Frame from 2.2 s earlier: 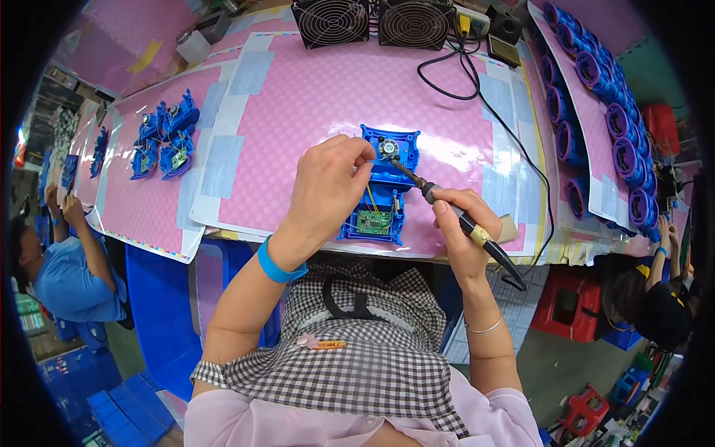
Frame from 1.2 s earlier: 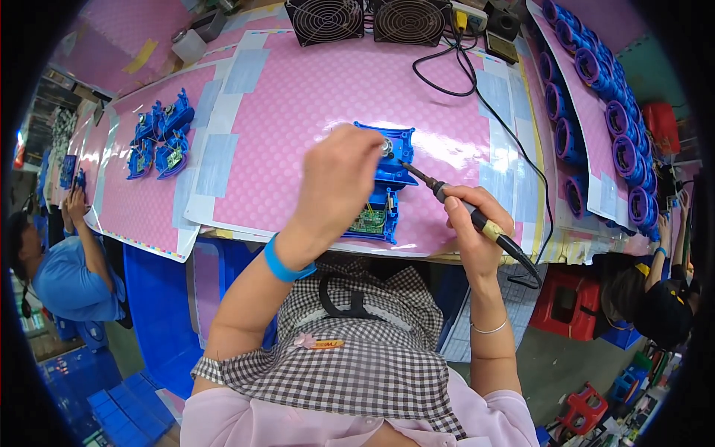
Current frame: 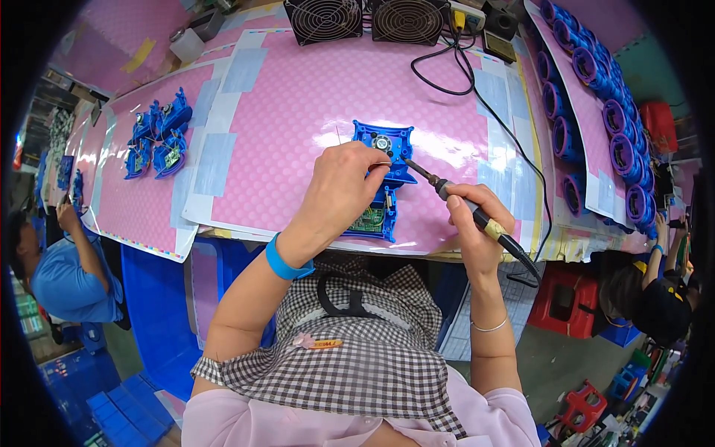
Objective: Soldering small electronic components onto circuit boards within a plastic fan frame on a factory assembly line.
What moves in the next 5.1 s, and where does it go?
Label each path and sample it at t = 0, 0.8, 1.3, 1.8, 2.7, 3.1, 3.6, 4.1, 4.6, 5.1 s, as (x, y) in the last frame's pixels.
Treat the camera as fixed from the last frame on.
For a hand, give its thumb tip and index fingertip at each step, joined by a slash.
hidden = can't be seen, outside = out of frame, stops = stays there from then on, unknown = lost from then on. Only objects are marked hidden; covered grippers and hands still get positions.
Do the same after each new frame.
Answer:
soldering iron: (467, 207) (462, 207) (478, 204) (480, 205) (456, 204) (449, 201) (593, 199) (620, 188) (488, 203) (475, 120)
blue housing half with speaker: (384, 148) (384, 148) (384, 148) (384, 148) (384, 148) (384, 148) (384, 148) (375, 151) (232, 108) (205, 104)
blue housing half with circuit board: (371, 216) (371, 216) (371, 216) (371, 216) (371, 216) (371, 216) (371, 216) (371, 219) (193, 167) (198, 151)
blue housing half with speaker: (624, 155) (624, 155) (624, 155) (624, 155) (624, 155) (624, 155) (624, 155) (631, 182) (440, 160) (411, 114)
blue housing half with circuit board: hidden hidden hidden hidden hidden hidden hidden hidden (447, 177) (397, 177)
thin solder wire: (381, 163) (382, 162) (381, 162) (380, 162) (367, 154) (367, 155) (355, 157) hidden hidden hidden
left hand: (384, 169)/(383, 161) (383, 168)/(383, 162) (383, 166)/(382, 162) (381, 167)/(381, 163) (369, 159)/(367, 151) (368, 162)/(367, 152) (360, 161)/(358, 156) (393, 185)/(375, 174) (226, 128)/(220, 131) (370, 158)/(347, 164)
right hand: (453, 199)/(451, 188) (450, 200)/(448, 189) (471, 200)/(471, 186) (469, 203)/(473, 190) (436, 198)/(440, 186) (428, 194)/(432, 183) (586, 167)/(583, 158) (621, 160)/(626, 154) (466, 186)/(476, 169) (447, 108)/(458, 101)

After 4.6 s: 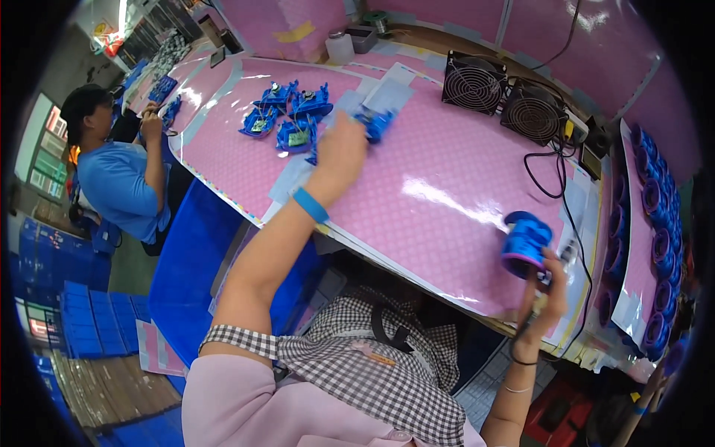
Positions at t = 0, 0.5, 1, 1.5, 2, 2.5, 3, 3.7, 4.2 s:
soldering iron: (544, 288) (558, 219) (528, 228) (545, 291) (520, 286) (518, 282) (531, 284) stops
blue housing half with speaker: (374, 124) (359, 110) stops
blue housing half with circuit board: (320, 154) (338, 144) stops
blue housing half with speaker: (526, 240) (519, 198) (514, 189) (495, 220) stops
blue housing half with circuit board: (523, 257) (493, 241) (465, 253) (472, 262) stops
left hand: (362, 138)/(355, 138) (475, 219)/(454, 216) (433, 253)/(416, 256) (430, 230)/(415, 234) (469, 220)/(477, 210) (472, 221)/(476, 214) (486, 226)/(489, 225) (479, 212)/(475, 201) (479, 220)/(476, 211)
right hand: (532, 269)/(546, 257) (542, 203)/(552, 200) (516, 223)/(520, 216) (522, 288)/(527, 279) (515, 277)/(514, 267) (512, 272)/(512, 261) (524, 273)/(525, 262) stops

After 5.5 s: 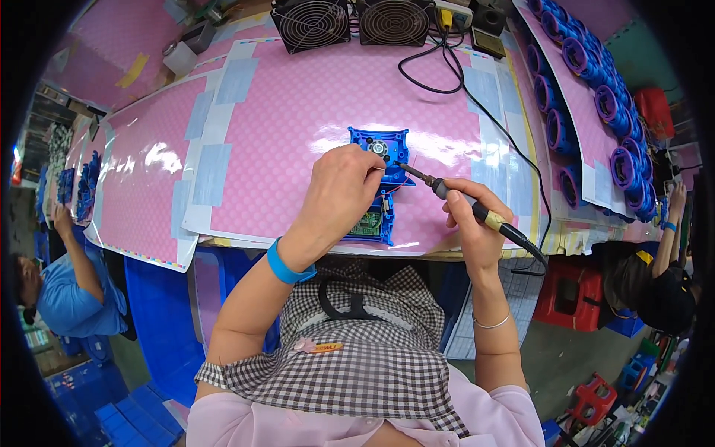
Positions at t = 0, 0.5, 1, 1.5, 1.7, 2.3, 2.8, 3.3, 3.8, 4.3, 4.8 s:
soldering iron: (465, 201) (478, 202) (478, 203) (456, 207) (448, 204) (470, 207) (534, 197) (607, 110) (612, 150) (442, 139) (425, 162)
blue housing half with speaker: (381, 153) (381, 153) (381, 153) (381, 153) (381, 153) (381, 153) (381, 153) (369, 149) (173, 106) stops
blue housing half with circuit board: (369, 219) (369, 219) (369, 219) (369, 219) (369, 219) (369, 219) (369, 219) (350, 185) (156, 134) (151, 144) (151, 144)
blue housing half with speaker: hidden hidden hidden hidden hidden hidden (626, 110) (607, 103) (600, 102) (372, 164) (369, 134)
blue housing half with circuit board: hidden hidden hidden hidden hidden hidden hidden hidden (598, 119) (380, 218) (354, 223)
thin solder wire: (377, 169) (378, 168) (377, 168) (363, 161) (363, 161) (362, 164) hidden hidden hidden hidden hidden
left hand: (377, 172)/(377, 165) (375, 171)/(376, 167) (379, 172)/(377, 165) (365, 164)/(365, 157) (364, 165)/(364, 158) (364, 167)/(364, 161) (361, 167)/(358, 161) (366, 192)/(359, 178) (170, 128)/(166, 120) (350, 195)/(329, 203) (337, 226)/(315, 235)
right hand: (452, 193)/(449, 180) (467, 193)/(463, 178) (465, 197)/(472, 181) (442, 197)/(440, 183) (432, 195)/(431, 181) (455, 196)/(455, 179) (523, 182)/(522, 166) (602, 105)/(613, 99) (602, 120)/(613, 115) (409, 149)/(415, 126) (409, 167)/(410, 162)

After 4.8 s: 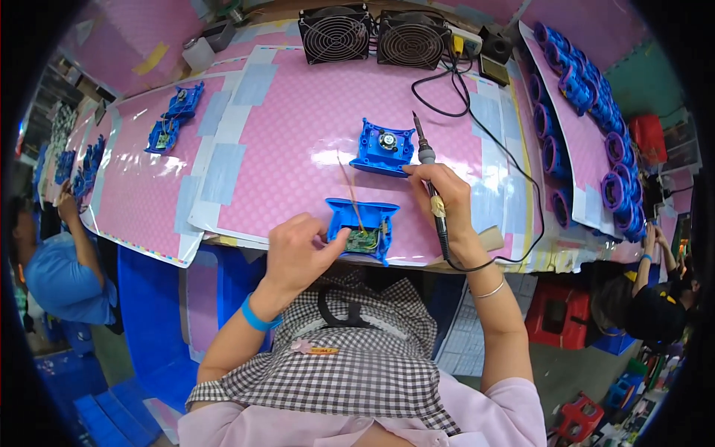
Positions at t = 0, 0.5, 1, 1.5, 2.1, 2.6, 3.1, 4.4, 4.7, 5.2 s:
soldering iron: (430, 179) (476, 219) (450, 220) (447, 221) (461, 218) stops
blue housing half with speaker: (384, 149) (387, 168) stops
thin solder wire: hidden (306, 228) (362, 170) (370, 171) (369, 167) (369, 163) (353, 169) (374, 177) (380, 173) (382, 177)
left hand: (344, 233)/(322, 240) (313, 169)/(326, 161) (360, 175)/(362, 166) (366, 175)/(368, 169) (382, 177)/(385, 169) (367, 166)/(364, 158) (356, 173)/(345, 173) (374, 180)/(373, 168) (384, 177)/(382, 167) (384, 177)/(383, 169)
right hand: (415, 183)/(417, 178) (466, 215)/(466, 194) (435, 211)/(432, 199) (434, 214)/(433, 201) (447, 211)/(445, 199) (448, 212)/(447, 200) (454, 213)/(452, 202) (451, 213)/(449, 202) stops

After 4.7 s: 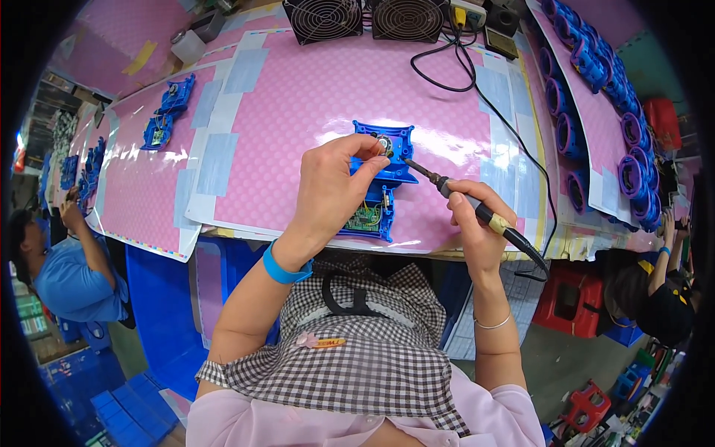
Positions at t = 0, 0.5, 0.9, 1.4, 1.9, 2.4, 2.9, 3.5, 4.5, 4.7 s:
soldering iron: (469, 202) (471, 202) (475, 203) (468, 204) (479, 206) (485, 209) (476, 205) (455, 204) (537, 221) (621, 199)
left hand: (382, 159)/(380, 148) (383, 159)/(382, 150) (382, 166)/(382, 162) (380, 165)/(380, 165) (380, 165)/(380, 165) (381, 166)/(379, 165) (375, 158)/(373, 149) (366, 159)/(366, 150) (352, 163)/(352, 157) (351, 153)/(345, 136)
right hand: (453, 196)/(451, 184) (455, 194)/(453, 180) (459, 193)/(457, 181) (453, 196)/(451, 183) (462, 200)/(459, 189) (470, 203)/(469, 190) (462, 199)/(459, 187) (438, 197)/(436, 182) (522, 207)/(525, 187) (623, 158)/(632, 154)

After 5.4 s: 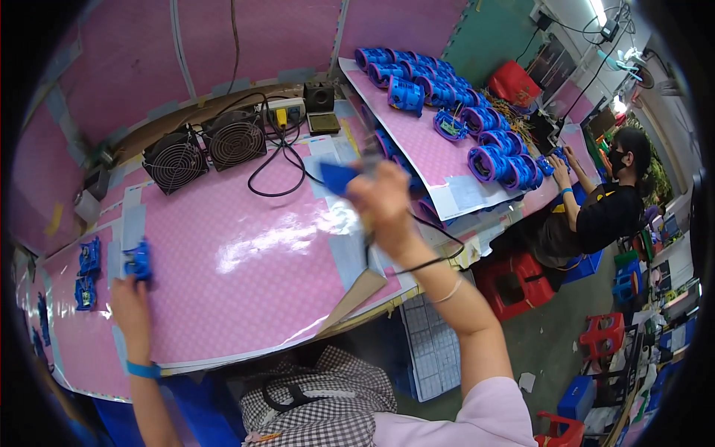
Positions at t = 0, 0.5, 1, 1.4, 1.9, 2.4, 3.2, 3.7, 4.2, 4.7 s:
soldering iron: (370, 201) (433, 149) (465, 126) (363, 289) (311, 272) (350, 268) (327, 291) (345, 272) stops
blue housing half with speaker: (139, 261) (111, 266) stops
blue housing half with circuit board: (131, 291) (106, 306) stops
blue housing half with speaker: (341, 179) (269, 256) (269, 256) (240, 271) stops
blue housing half with circuit board: (449, 126) (449, 126) (454, 120) (290, 269) (258, 320) stops
left hand: (135, 284)/(128, 279) (115, 309)/(137, 330) (268, 288)/(257, 280) (228, 288)/(227, 285) (248, 327)/(235, 335) (209, 293)/(213, 292) (245, 282)/(243, 271) (260, 278)/(259, 268) (263, 273)/(263, 264) (255, 274)/(246, 267)
right hand: (348, 198)/(352, 188) (411, 130)/(425, 127) (463, 125)/(459, 122) (327, 290)/(340, 290) (294, 281)/(302, 281) (347, 271)/(342, 249) (311, 289)/(306, 280) (328, 272)/(323, 263) stops

